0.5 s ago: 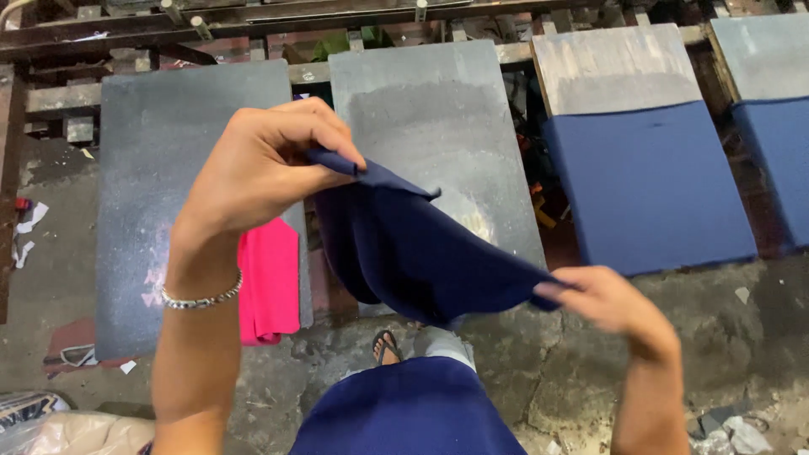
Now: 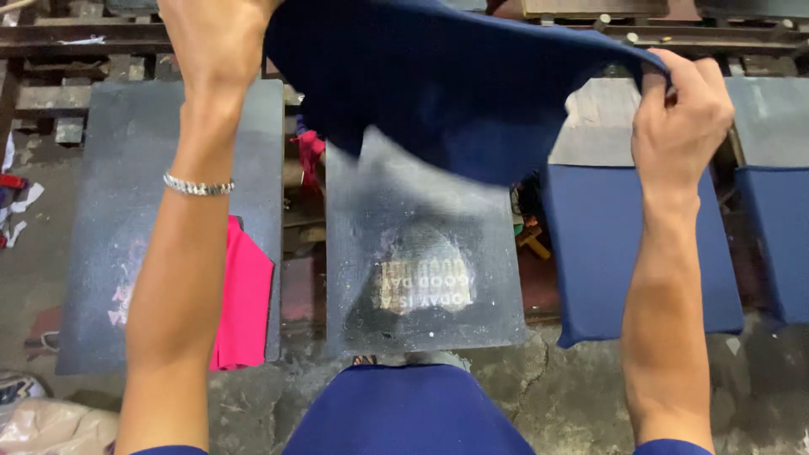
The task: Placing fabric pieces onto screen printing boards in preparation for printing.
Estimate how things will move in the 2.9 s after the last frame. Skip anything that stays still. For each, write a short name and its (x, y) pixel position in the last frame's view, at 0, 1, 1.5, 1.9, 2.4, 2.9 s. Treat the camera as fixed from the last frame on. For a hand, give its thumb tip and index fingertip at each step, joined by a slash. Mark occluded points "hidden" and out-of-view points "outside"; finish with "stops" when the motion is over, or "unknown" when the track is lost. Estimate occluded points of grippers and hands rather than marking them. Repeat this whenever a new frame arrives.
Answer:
navy blue fabric piece: (436, 82) (416, 188) (423, 262) stops
left hand: (307, 12)/(259, 24) (335, 267)/(319, 251) (331, 359)/(316, 342) (339, 379)/(322, 362) (325, 209)/(314, 215) (310, 192)/(306, 194)
right hand: (650, 72)/(645, 54) (518, 264)/(523, 253) (533, 340)/(540, 328) (530, 357)/(537, 346) (517, 210)/(505, 216) (516, 183)/(520, 185)

